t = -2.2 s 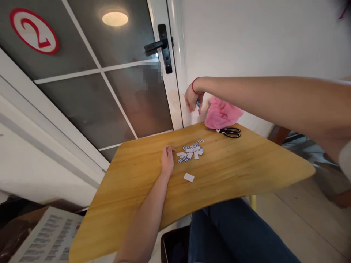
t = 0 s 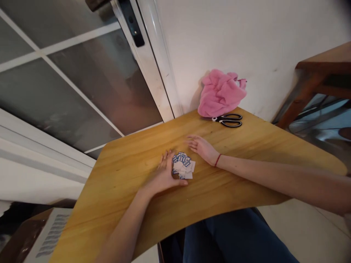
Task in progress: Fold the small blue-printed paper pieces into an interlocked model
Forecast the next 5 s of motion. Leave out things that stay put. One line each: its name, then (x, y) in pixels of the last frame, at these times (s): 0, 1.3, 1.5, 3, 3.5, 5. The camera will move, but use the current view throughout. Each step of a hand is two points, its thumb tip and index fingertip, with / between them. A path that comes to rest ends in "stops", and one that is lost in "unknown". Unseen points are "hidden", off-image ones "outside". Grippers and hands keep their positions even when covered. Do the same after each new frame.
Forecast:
small blue-printed paper pieces: hidden (185, 166) (185, 166) (189, 174) (185, 173) (193, 156)
right hand: (193, 139)/(189, 138) (186, 148)/(184, 145) (194, 143)/(194, 139) (194, 143)/(193, 140) (195, 144)/(194, 141) (193, 146)/(183, 148)

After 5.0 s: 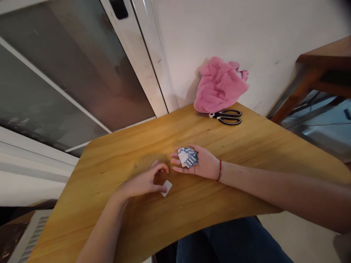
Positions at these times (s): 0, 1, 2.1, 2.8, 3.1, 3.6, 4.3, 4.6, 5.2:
small blue-printed paper pieces: (188, 157) (186, 166) (180, 95) (165, 70) (163, 74) (171, 67) (169, 64) (163, 60) (176, 153)
left hand: (166, 188)/(167, 176) (176, 163)/(175, 155) (150, 149)/(152, 149) (148, 148)/(150, 149) stops
right hand: (187, 146)/(176, 148) (183, 152)/(173, 155) (169, 106)/(178, 107) (148, 63)/(160, 68) (150, 67)/(158, 75) (148, 68)/(164, 70) (146, 66)/(159, 67) (137, 56)/(143, 64) (135, 56)/(146, 67)

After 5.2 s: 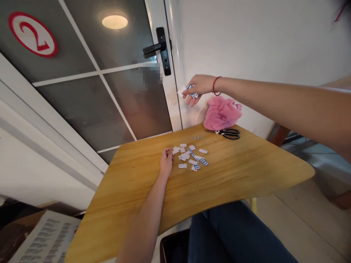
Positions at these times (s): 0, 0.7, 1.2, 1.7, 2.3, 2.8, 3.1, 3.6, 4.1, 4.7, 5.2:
small blue-printed paper pieces: (191, 156) (191, 156) (193, 157) (197, 159) (197, 161) (195, 167) (195, 168) (195, 165) (190, 164) (190, 165) (187, 164)
left hand: (171, 149)/(172, 151) (176, 154)/(173, 150) (190, 163)/(187, 153) (189, 164)/(182, 151) (193, 165)/(185, 152) (200, 173)/(188, 152) (198, 174)/(189, 150) (199, 168)/(191, 151) (192, 164)/(189, 155) (195, 171)/(189, 152) (191, 170)/(184, 151)
right hand: (182, 95)/(184, 100) (200, 123)/(198, 119) (187, 143)/(185, 141) unknown

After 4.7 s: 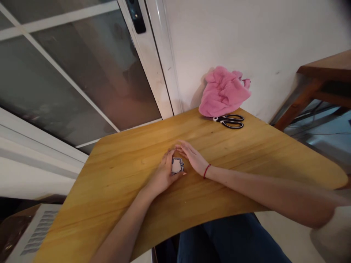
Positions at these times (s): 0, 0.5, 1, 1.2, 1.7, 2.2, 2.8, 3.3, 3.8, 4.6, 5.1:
small blue-printed paper pieces: (177, 166) (173, 165) (174, 162) (174, 162) (178, 162) (178, 163) (177, 169) (175, 169) (172, 168) (183, 162) (189, 155)
left hand: (184, 172)/(177, 149) (178, 173)/(171, 148) (176, 167)/(173, 151) (171, 168)/(170, 152) (170, 164)/(168, 150) (182, 166)/(178, 155) (179, 173)/(175, 164) (177, 174)/(175, 166) (177, 173)/(173, 168) (170, 154)/(169, 149) (172, 176)/(170, 171)
right hand: (180, 144)/(176, 140) (184, 144)/(179, 141) (182, 147)/(178, 145) (185, 144)/(182, 144) (184, 145)/(183, 145) (185, 146)/(185, 144) (185, 145)/(185, 144) (185, 145)/(185, 144) (185, 145)/(185, 145) (182, 146)/(172, 153) (187, 142)/(179, 145)

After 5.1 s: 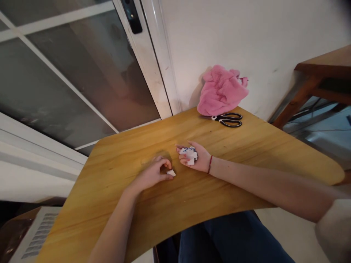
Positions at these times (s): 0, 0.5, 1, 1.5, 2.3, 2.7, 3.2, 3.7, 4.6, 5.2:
small blue-printed paper pieces: (189, 155) (188, 155) (187, 157) (185, 162) (183, 109) (181, 106) (177, 99) (190, 87) (188, 94) (180, 106)
left hand: (172, 176)/(170, 171) (174, 177)/(176, 172) (176, 166)/(172, 159) (167, 154)/(166, 147) (161, 152)/(158, 149) (161, 153)/(158, 149) (161, 154)/(159, 149) (161, 155)/(159, 149) (163, 156)/(161, 149) (164, 156)/(163, 149)
right hand: (186, 142)/(178, 144) (186, 142)/(178, 144) (185, 145)/(175, 147) (179, 150)/(173, 153) (177, 96)/(166, 104) (178, 98)/(167, 99) (180, 98)/(176, 90) (190, 85)/(189, 82) (183, 89)/(180, 81) (173, 107)/(172, 107)

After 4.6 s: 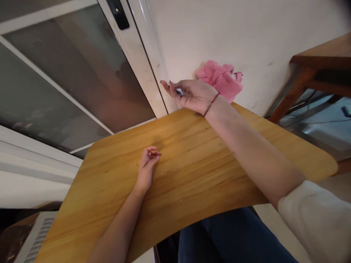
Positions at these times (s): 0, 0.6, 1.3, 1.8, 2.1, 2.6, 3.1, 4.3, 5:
small blue-printed paper pieces: (179, 91) (171, 105) (168, 105) (173, 105) (173, 113) (171, 116) (170, 113) (162, 112) (164, 111)
left hand: (158, 156)/(156, 149) (159, 156)/(157, 149) (152, 139)/(152, 132) (157, 108)/(159, 106) (161, 119)/(158, 124) (169, 120)/(166, 107) (163, 115)/(162, 105) (148, 112)/(146, 108) (148, 111)/(145, 101)
right hand: (174, 87)/(169, 78) (164, 106)/(163, 106) (163, 113)/(171, 110) (165, 112)/(172, 111) (164, 118)/(174, 118) (156, 117)/(172, 121) (162, 121)/(163, 118) (163, 116)/(154, 105) (166, 105)/(154, 98)

